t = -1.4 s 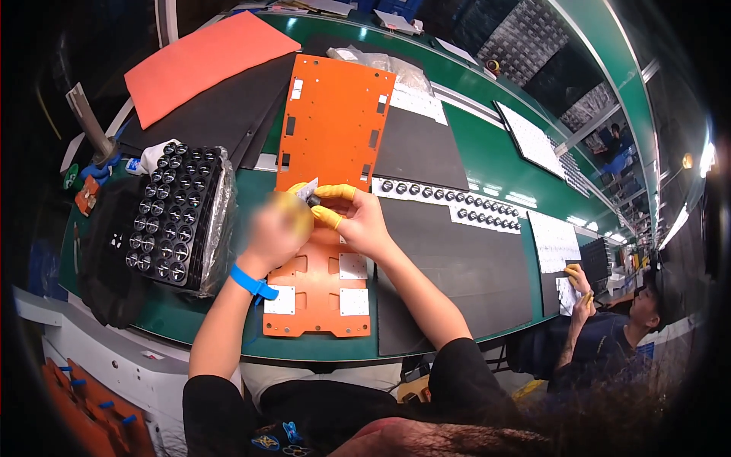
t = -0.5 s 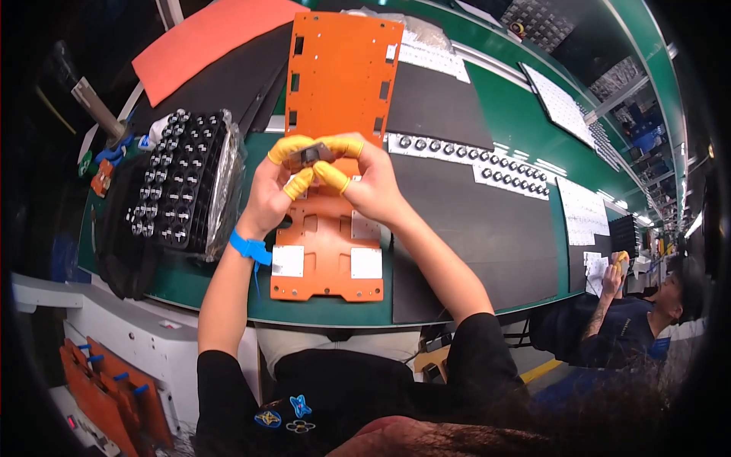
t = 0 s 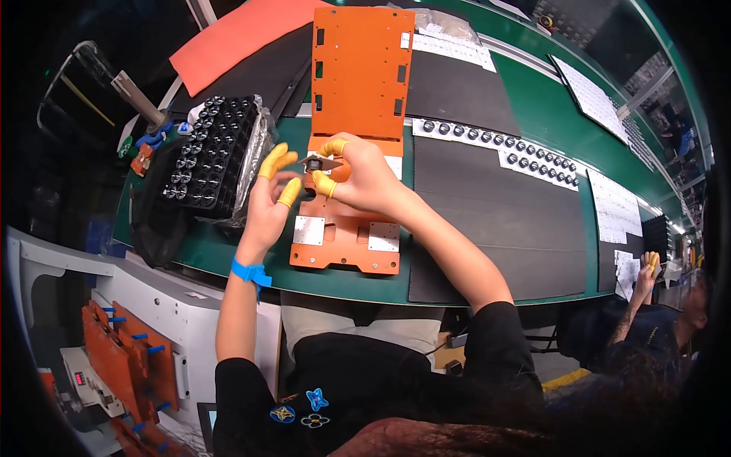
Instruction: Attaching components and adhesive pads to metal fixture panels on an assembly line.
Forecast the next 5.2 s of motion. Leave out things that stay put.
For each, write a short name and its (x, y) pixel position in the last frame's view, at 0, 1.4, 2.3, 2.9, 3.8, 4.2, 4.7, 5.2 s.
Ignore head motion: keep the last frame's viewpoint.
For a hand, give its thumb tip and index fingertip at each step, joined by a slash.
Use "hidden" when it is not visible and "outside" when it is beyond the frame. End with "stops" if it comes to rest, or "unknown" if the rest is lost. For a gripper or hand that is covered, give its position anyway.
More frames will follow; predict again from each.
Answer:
orange hinged fixture: (354, 154) (354, 154) (353, 165) (351, 200) (340, 209) stops
white square plate with black knob: (319, 162) (309, 192) (309, 192) hidden hidden hidden hidden hidden
left hand: (296, 176)/(292, 152) (301, 188)/(287, 176) (286, 185)/(286, 178) (277, 237)/(287, 246) (292, 243)/(286, 264) (287, 226)/(287, 244) (288, 229)/(286, 248) (294, 231)/(291, 244)
right hand: (318, 178)/(323, 158) (338, 153)/(335, 131) (396, 93)/(405, 78) (410, 252)/(391, 231) (401, 370)/(379, 341) (423, 393)/(362, 369) (443, 380)/(398, 330) (454, 358)/(431, 294)

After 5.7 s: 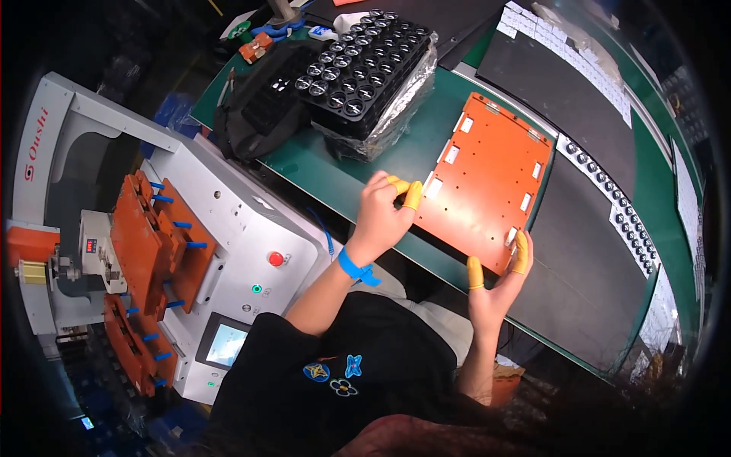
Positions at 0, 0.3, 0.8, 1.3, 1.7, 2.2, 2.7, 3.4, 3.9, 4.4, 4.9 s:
orange hinged fixture: (488, 179) (485, 179) (476, 220) (466, 242) (465, 242) (449, 247) (448, 248) (444, 247) (444, 245) (435, 253) (436, 259)
left hand: (417, 188)/(410, 191) (410, 188)/(400, 199) (388, 216)/(393, 225) (385, 268)/(402, 246) (388, 280)/(405, 248) (359, 285)/(386, 250) (368, 288)/(390, 253) (367, 284)/(388, 255) (369, 286)/(387, 258) (362, 294)/(377, 263) (323, 275)/(332, 251)
right hand: (474, 256)/(520, 231) (466, 254)/(517, 229) (456, 296)/(520, 265) (449, 333)/(501, 307) (446, 346)/(469, 313) (447, 327)/(463, 291) (440, 326)/(449, 297) (435, 322)/(446, 295) (431, 322)/(441, 296) (418, 335)/(429, 302) (439, 338)/(446, 300)

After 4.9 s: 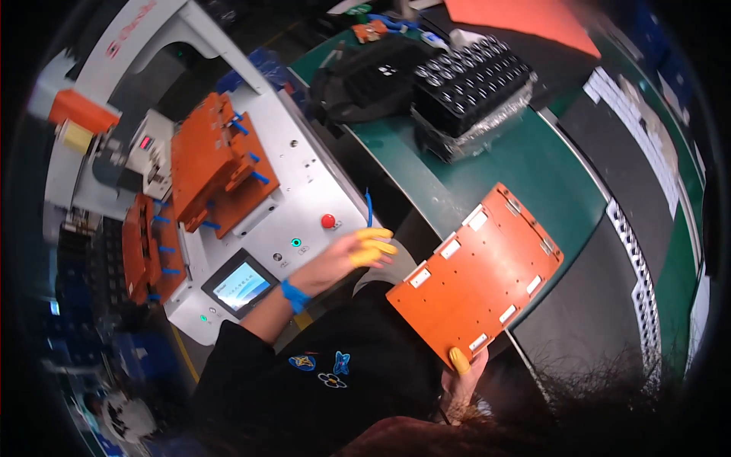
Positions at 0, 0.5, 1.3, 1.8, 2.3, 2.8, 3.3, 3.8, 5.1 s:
orange hinged fixture: (477, 276) (482, 276) (489, 275) (490, 275) (488, 273) (497, 290) (553, 385) (543, 368) (548, 330)
orange hinged fixture: (203, 158) (203, 158) (196, 153) (196, 146) (175, 146) (255, 151) (521, 227) (509, 198) (514, 200)
left hand: (373, 253)/(387, 235) (169, 198)/(171, 192) (181, 174)/(189, 170) (175, 169)/(182, 163) (160, 174)/(159, 164) (175, 242)/(184, 195) (447, 226)/(463, 201) (463, 183)/(477, 172) (459, 187)/(440, 168)
right hand: (453, 353)/(470, 321) (474, 352)/(485, 322) (489, 350)/(496, 317) (470, 344)/(486, 315) (470, 341)/(486, 314) (474, 372)/(493, 340) (494, 431)/(520, 416) (487, 410)/(509, 396) (496, 395)/(521, 370)

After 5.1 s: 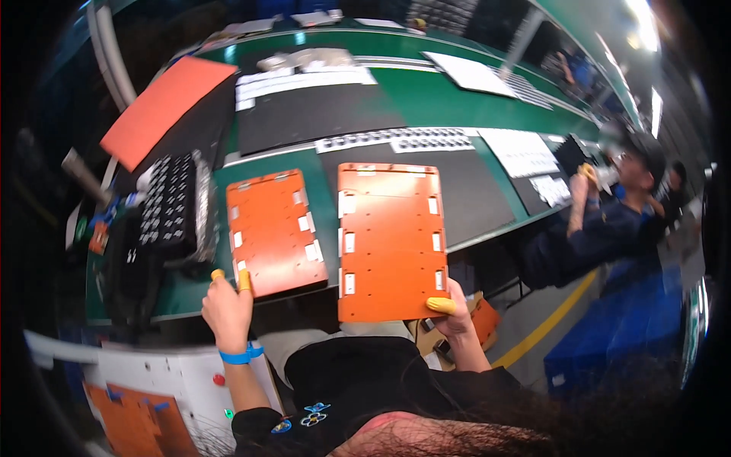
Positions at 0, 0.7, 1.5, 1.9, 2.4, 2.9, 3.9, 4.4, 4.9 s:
orange hinged fixture: (392, 241) (208, 313) outside outside outside outside stops
orange hinged fixture: (274, 232) (291, 186) stops
left hand: (241, 274)/(221, 280) (241, 446)/(219, 446) outside outside outside outside (296, 418)/(282, 410) (281, 410)/(258, 410) (281, 417)/(255, 416)
right hand: (431, 299)/(418, 272) (332, 314)/(284, 284) (137, 444)/(142, 445) (113, 432)/(122, 435) (140, 455)/(134, 435) (154, 450)/(124, 416) (257, 363)/(235, 364) (296, 340)/(285, 331) (324, 319)/(317, 311)

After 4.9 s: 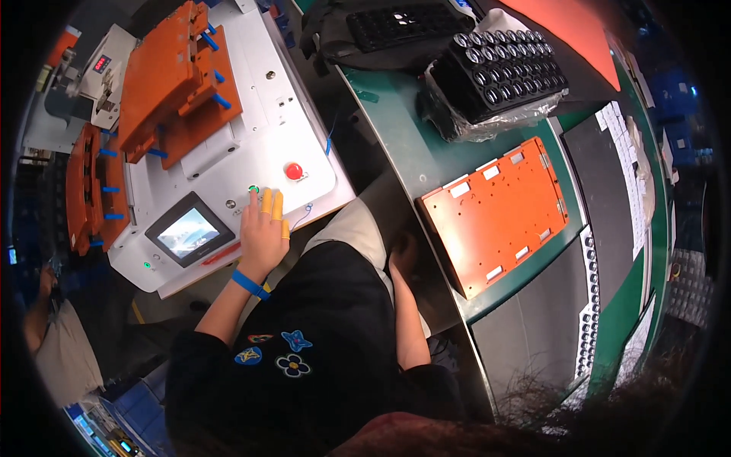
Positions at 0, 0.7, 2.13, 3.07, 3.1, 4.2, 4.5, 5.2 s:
orange hinged fixture: (497, 215) (497, 215) (497, 215) (503, 230) (504, 231) (524, 210) (526, 209) (540, 208)
left hand: (283, 224)/(276, 196) (411, 235)/(419, 222) (417, 248)/(430, 238) (417, 236)/(422, 203) (416, 238)/(422, 204) (414, 246)/(420, 202) (413, 243)/(420, 199) (402, 232)/(420, 195)
right hand: (397, 240)/(405, 232) (447, 372)/(458, 336) (440, 285)/(486, 251) (448, 286)/(469, 257) (448, 285)/(470, 257) (582, 208)/(597, 209) (579, 210)/(593, 212) (543, 248)/(539, 258)

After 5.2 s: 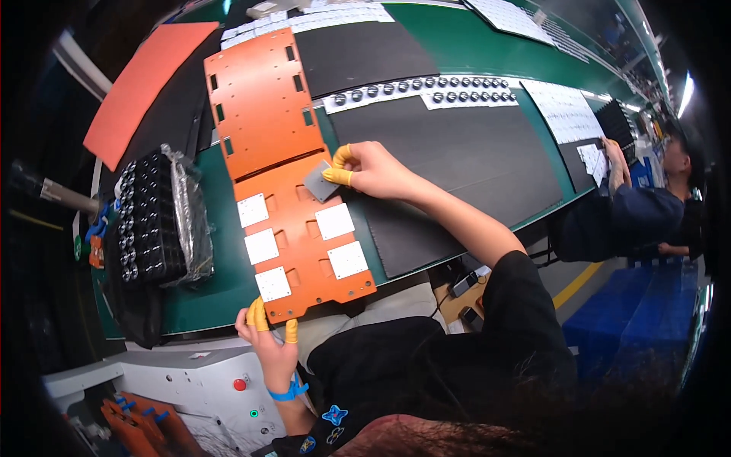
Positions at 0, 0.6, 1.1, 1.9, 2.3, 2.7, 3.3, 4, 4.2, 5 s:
white square plate with black knob: (322, 182) (399, 133) (404, 134) (427, 106) (424, 104) stops
white square plate with black knob: (335, 222) (335, 222) (335, 222) (335, 222) (335, 222) (335, 222) (335, 222) (339, 220) (359, 212) (409, 167)
left hand: (296, 319)/(263, 300) (348, 228)/(349, 201) (365, 199)/(368, 191) (368, 208)/(361, 202) (361, 184)/(368, 169) (360, 184)/(366, 172) (357, 187)/(360, 184) (344, 174)/(358, 162) (345, 174)/(356, 165) (360, 185)/(362, 178)
right hand: (329, 175)/(345, 176) (415, 124)/(410, 117) (405, 136)/(405, 124) (424, 108)/(428, 93) (419, 112)/(419, 101) (364, 269)/(382, 266) (361, 255)/(387, 262) (338, 217)/(356, 223) (365, 216)/(374, 215) (421, 173)/(420, 157)

